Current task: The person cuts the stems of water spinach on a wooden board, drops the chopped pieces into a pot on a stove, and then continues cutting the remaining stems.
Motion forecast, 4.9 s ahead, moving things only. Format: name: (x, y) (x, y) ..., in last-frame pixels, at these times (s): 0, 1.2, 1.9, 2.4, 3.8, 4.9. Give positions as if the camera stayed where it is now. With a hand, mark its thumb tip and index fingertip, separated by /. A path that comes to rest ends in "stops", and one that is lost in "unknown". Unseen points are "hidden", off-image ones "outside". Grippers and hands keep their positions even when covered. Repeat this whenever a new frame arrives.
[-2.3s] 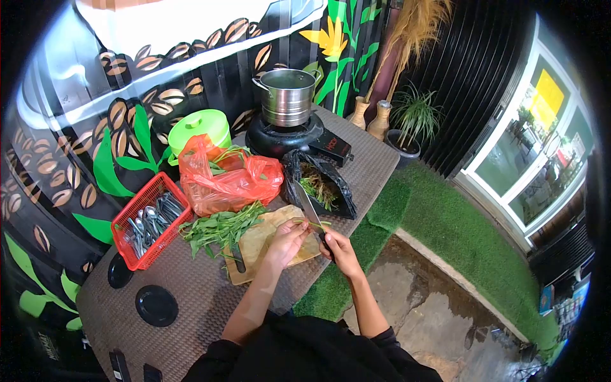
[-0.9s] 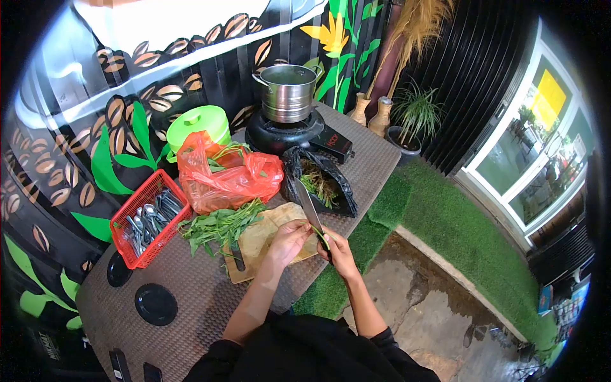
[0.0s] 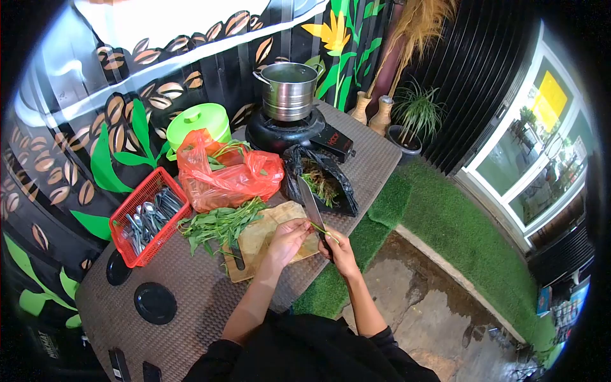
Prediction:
kitchen knife with black handle: (314, 214) (308, 210) (308, 214) (303, 217) (281, 236) (275, 223)
small bunch of water spinach stems: (319, 228) (310, 224) (312, 229) (312, 231) (276, 244) (265, 239)
left hand: (304, 222)/(309, 220) (299, 218)/(303, 213) (301, 220)/(306, 216) (300, 222)/(305, 218) (274, 243)/(274, 241) (257, 245)/(255, 239)
right hand: (325, 233)/(317, 220) (319, 231)/(313, 221) (319, 232)/(314, 219) (313, 230)/(312, 216) (291, 236)/(276, 247) (278, 238)/(282, 238)

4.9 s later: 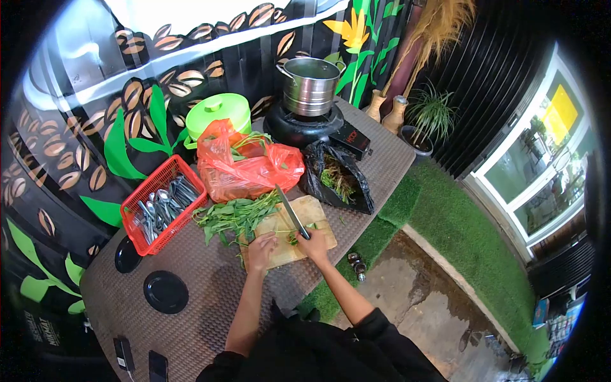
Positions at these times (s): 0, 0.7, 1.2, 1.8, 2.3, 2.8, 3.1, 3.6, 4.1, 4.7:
kitchen knife with black handle: (294, 217) (294, 214) (317, 222) (320, 214) (322, 244) (313, 241) (319, 241) (315, 242) (313, 230) (311, 239)
small bunch of water spinach stems: (284, 232) (283, 243) (299, 236) (305, 229) (279, 229) (294, 238) (308, 238) stops
left hand: (275, 237)/(274, 231) (277, 242)/(275, 232) (297, 243)/(297, 237) (302, 219)/(305, 219) (282, 226)/(281, 224) (294, 236)/(294, 232) (308, 236)/(308, 232) stops
right hand: (296, 232)/(300, 231) (287, 228)/(288, 231) (302, 234)/(303, 235) (311, 233)/(311, 233) (322, 261)/(326, 261) (313, 255)/(319, 251) (320, 255)/(328, 256) (316, 255)/(323, 258) (314, 247)/(322, 248) (311, 254)/(320, 254)

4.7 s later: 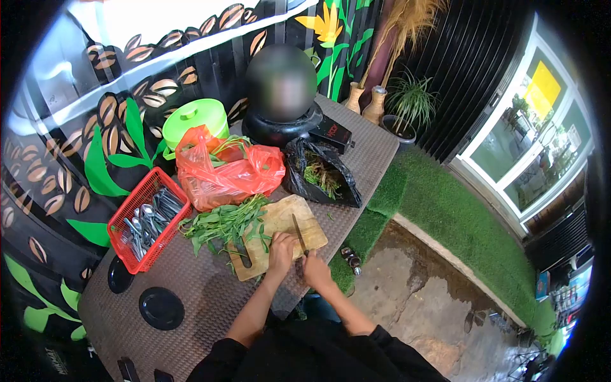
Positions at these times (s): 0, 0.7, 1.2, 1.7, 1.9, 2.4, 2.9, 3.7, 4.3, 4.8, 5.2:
kitchen knife with black handle: (301, 239) (299, 234) (295, 237) (294, 232) (295, 235) (293, 233) (293, 238) (293, 238) (291, 236) stops
left hand: (294, 239)/(295, 236) (292, 241)/(294, 238) (289, 239)/(285, 226) (289, 243)/(287, 233) (288, 243)/(286, 230) (287, 239)/(286, 229) (287, 239)/(285, 233) (286, 242)/(287, 234) stops
right hand: (302, 254)/(312, 253) (302, 247)/(310, 246) (297, 254)/(306, 254) (296, 248)/(305, 249) (298, 251)/(307, 250) (295, 248)/(304, 245) (295, 254)/(304, 254) (297, 253)/(306, 254) (293, 251)/(301, 251) stops

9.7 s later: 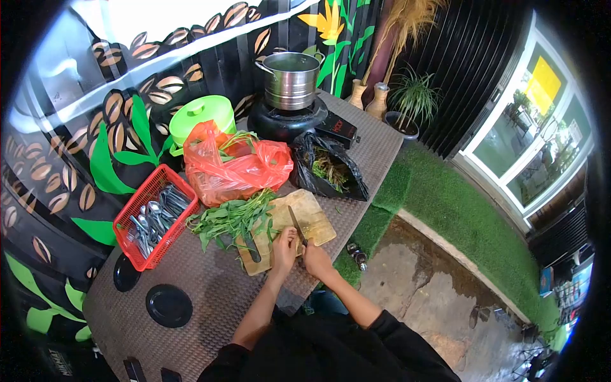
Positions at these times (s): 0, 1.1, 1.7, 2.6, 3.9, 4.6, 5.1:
leafy water spinach sprig: hidden (268, 230) (264, 232) (266, 230) (270, 235) (285, 232) (284, 233)
left hand: (294, 237)/(294, 229) (268, 242)/(269, 241) (255, 239)/(253, 234) (253, 232)/(254, 227) (259, 228)/(258, 226) (286, 235)/(288, 221) (287, 234)/(286, 227)

